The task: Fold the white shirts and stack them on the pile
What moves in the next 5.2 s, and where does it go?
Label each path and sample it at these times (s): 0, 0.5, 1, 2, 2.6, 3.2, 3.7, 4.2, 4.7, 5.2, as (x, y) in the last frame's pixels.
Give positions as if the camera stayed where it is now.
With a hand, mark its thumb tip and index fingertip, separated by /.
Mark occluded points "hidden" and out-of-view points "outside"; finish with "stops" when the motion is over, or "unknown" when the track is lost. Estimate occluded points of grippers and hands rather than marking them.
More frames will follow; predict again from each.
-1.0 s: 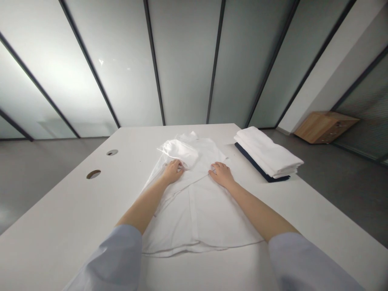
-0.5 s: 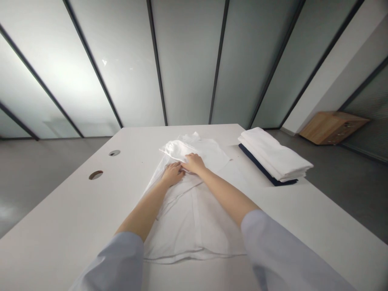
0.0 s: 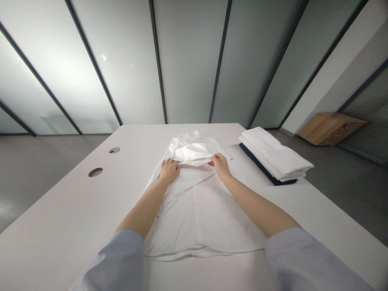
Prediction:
white button-up shirt: (195, 190) (196, 190) (195, 190) (195, 193) (194, 194) (193, 192) (196, 207) (197, 213) (197, 220) (195, 225)
left hand: (177, 168)/(179, 162) (176, 168)/(180, 164) (176, 168)/(180, 161) (151, 159)/(151, 150) (151, 161)/(152, 160) (176, 164)/(169, 156) (181, 166)/(176, 156) (180, 169)/(175, 161) (184, 167)/(179, 161) (185, 171)/(181, 163)
right hand: (211, 158)/(211, 160) (196, 160)/(194, 159) (199, 155)/(197, 156) (238, 181)/(229, 174) (230, 189)/(227, 190) (212, 174)/(213, 166) (212, 170)/(216, 168) (207, 170)/(210, 162) (209, 165)/(209, 161) (205, 171)/(206, 164)

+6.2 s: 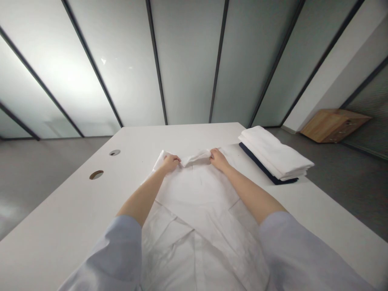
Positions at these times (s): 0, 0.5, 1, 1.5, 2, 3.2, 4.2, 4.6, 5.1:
white button-up shirt: (196, 225) (195, 225) (195, 217) (194, 198) (192, 175) (193, 169) (192, 164) (193, 164) (193, 160)
left hand: (177, 162)/(180, 162) (189, 166)/(185, 158) (202, 178)/(191, 167) (191, 160)/(188, 156) (192, 170)/(187, 163) (184, 175)/(180, 173) (196, 198)/(192, 174) (197, 202)/(195, 175) (183, 180)/(189, 175)
right hand: (212, 158)/(207, 156) (199, 167)/(202, 159) (201, 163)/(202, 155) (196, 179)/(199, 169) (198, 167)/(200, 159) (207, 176)/(209, 176) (199, 195)/(198, 183) (200, 203)/(197, 182) (211, 180)/(203, 173)

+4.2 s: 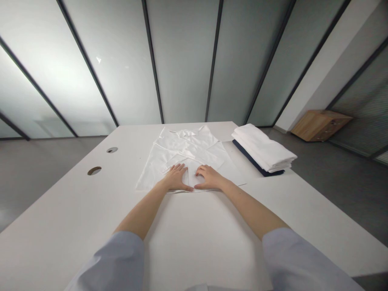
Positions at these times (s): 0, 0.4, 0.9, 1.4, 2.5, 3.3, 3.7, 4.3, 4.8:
white button-up shirt: (188, 159) (189, 159) (190, 155) (190, 152) (192, 165) (190, 171) (192, 176) (190, 170) (190, 171)
left hand: (192, 191)/(189, 169) (193, 194)/(192, 169) (180, 175)/(185, 170) (166, 166)/(169, 163) (159, 167)/(160, 166) (158, 166)/(159, 165) (153, 156)/(154, 159) (156, 145)/(151, 143) (182, 159)/(182, 155)
right hand: (195, 188)/(195, 177) (196, 195)/(193, 176) (206, 174)/(199, 168) (219, 164)/(214, 159) (230, 171)/(222, 172) (223, 166)/(221, 166) (229, 154)/(225, 154) (219, 144)/(220, 141) (196, 160)/(196, 154)

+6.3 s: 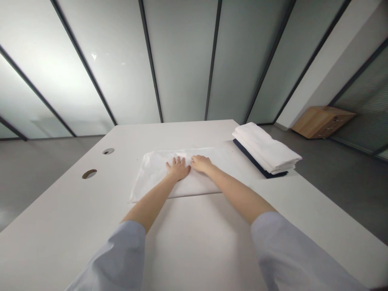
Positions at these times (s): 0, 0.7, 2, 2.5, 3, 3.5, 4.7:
white button-up shirt: (187, 173) (187, 161) (177, 155) (191, 183) (191, 184) (192, 181) (192, 173)
left hand: (189, 166)/(184, 159) (187, 164)/(183, 160) (188, 168)/(176, 163) (178, 161)/(175, 160) (175, 163)/(170, 158) (171, 160)/(171, 156) (170, 156)/(170, 152)
right hand: (192, 161)/(192, 160) (189, 162)/(192, 158) (205, 160)/(206, 160) (210, 161)/(209, 161) (208, 162)/(210, 155) (210, 161)/(207, 159) (216, 154)/(213, 151)

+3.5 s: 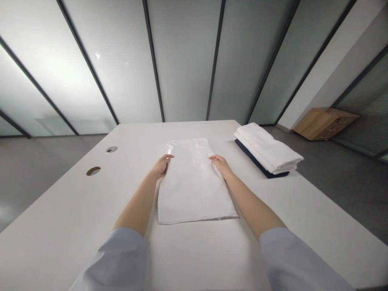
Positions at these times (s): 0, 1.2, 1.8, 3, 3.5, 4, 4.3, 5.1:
white button-up shirt: (193, 180) (194, 173) (194, 140) (193, 156) (194, 157) (194, 157) (194, 156) (194, 160)
left hand: (173, 159)/(173, 155) (172, 155)/(172, 152) (171, 129)/(170, 124) (166, 164)/(165, 161) (172, 172)/(174, 159) (170, 168)/(172, 162) (174, 165)/(172, 161) (172, 163)/(171, 167)
right hand: (212, 161)/(208, 159) (217, 154)/(215, 151) (220, 132)/(219, 127) (216, 171)/(210, 162) (217, 170)/(210, 163) (218, 170)/(215, 160) (217, 166)/(215, 162) (217, 164)/(215, 163)

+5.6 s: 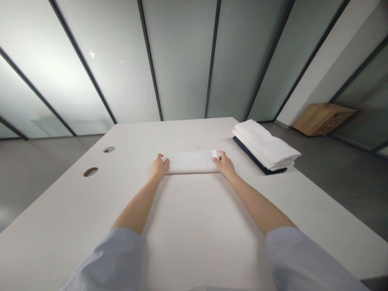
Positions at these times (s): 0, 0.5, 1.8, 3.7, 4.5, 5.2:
white button-up shirt: (191, 162) (193, 164) (188, 167) hidden (260, 135) (266, 138)
left hand: (166, 160)/(164, 156) (181, 167)/(180, 158) (155, 157)/(156, 155) (160, 161)/(158, 156) (162, 161)/(161, 157) (175, 169)/(173, 160)
right hand: (214, 158)/(215, 153) (208, 165)/(205, 158) (198, 167)/(200, 164) unknown

